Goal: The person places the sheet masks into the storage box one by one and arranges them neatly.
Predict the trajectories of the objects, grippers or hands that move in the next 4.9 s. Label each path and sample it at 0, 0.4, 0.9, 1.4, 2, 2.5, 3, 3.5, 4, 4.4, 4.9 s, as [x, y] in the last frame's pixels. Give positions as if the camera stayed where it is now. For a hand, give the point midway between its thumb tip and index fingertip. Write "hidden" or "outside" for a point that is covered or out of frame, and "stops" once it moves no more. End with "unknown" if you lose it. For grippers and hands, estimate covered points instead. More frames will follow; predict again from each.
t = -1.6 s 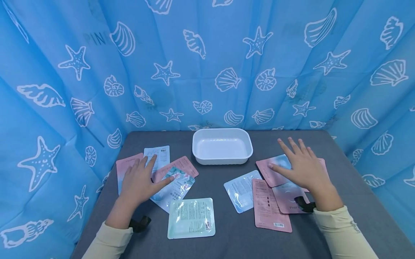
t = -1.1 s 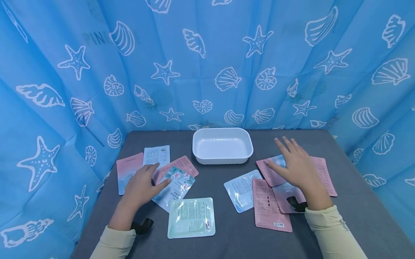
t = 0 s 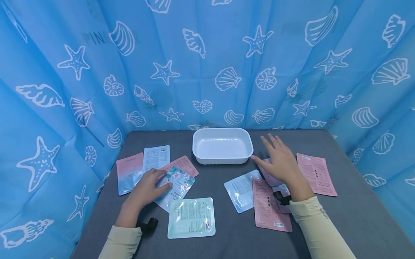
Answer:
blue floral sheet mask packet: [174, 189] [174, 189] [174, 189] [174, 189] [174, 189] [174, 189] [173, 187] [173, 187] [173, 184] [172, 176] [180, 167]
left hand: [173, 178] [174, 179] [175, 179] [176, 180] [177, 180] [177, 181] [177, 181] [174, 179] [176, 176] [176, 169] [182, 160]

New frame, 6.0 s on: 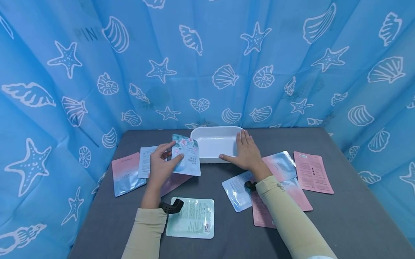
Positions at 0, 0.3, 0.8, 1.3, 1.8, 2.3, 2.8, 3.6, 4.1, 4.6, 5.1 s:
blue floral sheet mask packet: [186, 155] [186, 154] [189, 152] [188, 151] [190, 147] [198, 145] [206, 145] [207, 146] [212, 149] stops
left hand: [183, 148] [181, 148] [181, 146] [182, 148] [187, 146] [197, 150] [199, 152] [198, 153] [201, 155] [197, 155] [187, 158]

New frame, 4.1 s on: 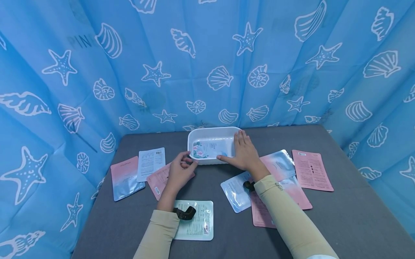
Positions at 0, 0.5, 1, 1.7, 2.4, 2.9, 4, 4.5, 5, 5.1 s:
pink sheet mask packet: [169, 179] [169, 179] [169, 179] [169, 179] [169, 179] [173, 179] [169, 182] [170, 176] [170, 172] [171, 171]
left hand: [198, 156] [194, 156] [184, 160] [179, 164] [180, 166] [179, 168] [174, 169] [172, 164] stops

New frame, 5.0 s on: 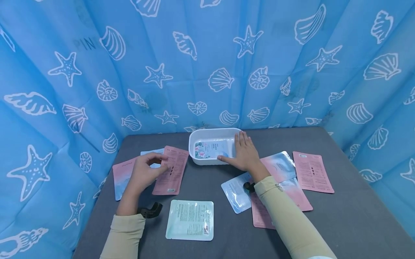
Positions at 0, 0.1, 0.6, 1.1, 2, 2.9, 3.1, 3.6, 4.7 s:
pink sheet mask packet: [171, 170] [171, 169] [176, 167] [180, 165] [179, 158] [181, 158] [181, 156] [180, 150] [193, 148]
left hand: [173, 162] [173, 161] [175, 158] [177, 156] [172, 151] [174, 151] [174, 151] [173, 149] [185, 149]

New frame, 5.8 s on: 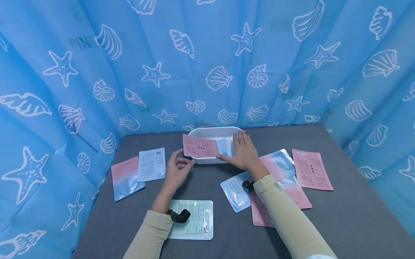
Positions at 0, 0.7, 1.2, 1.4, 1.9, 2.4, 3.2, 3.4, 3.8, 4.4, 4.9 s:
pink sheet mask packet: [201, 147] [205, 147] [207, 146] [209, 147] stops
left hand: [192, 154] [198, 155] [200, 155] [201, 154] [197, 154] [183, 151] [155, 153] [151, 155] [151, 159] [152, 163] [152, 163]

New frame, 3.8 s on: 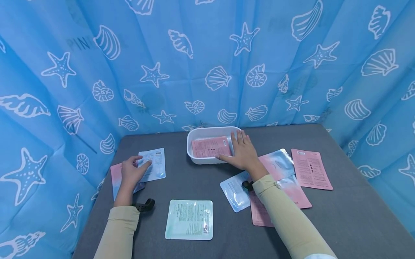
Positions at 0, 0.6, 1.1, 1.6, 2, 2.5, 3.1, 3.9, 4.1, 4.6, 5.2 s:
light blue sheet mask packet: [152, 165] [152, 165] [153, 166] [153, 166] [155, 166] [156, 163] [163, 159] [170, 153] [172, 152] [178, 153] [183, 151]
left hand: [150, 159] [152, 163] [152, 163] [150, 163] [150, 162] [153, 158] [161, 152] [167, 147] [169, 146] [174, 147] [176, 147]

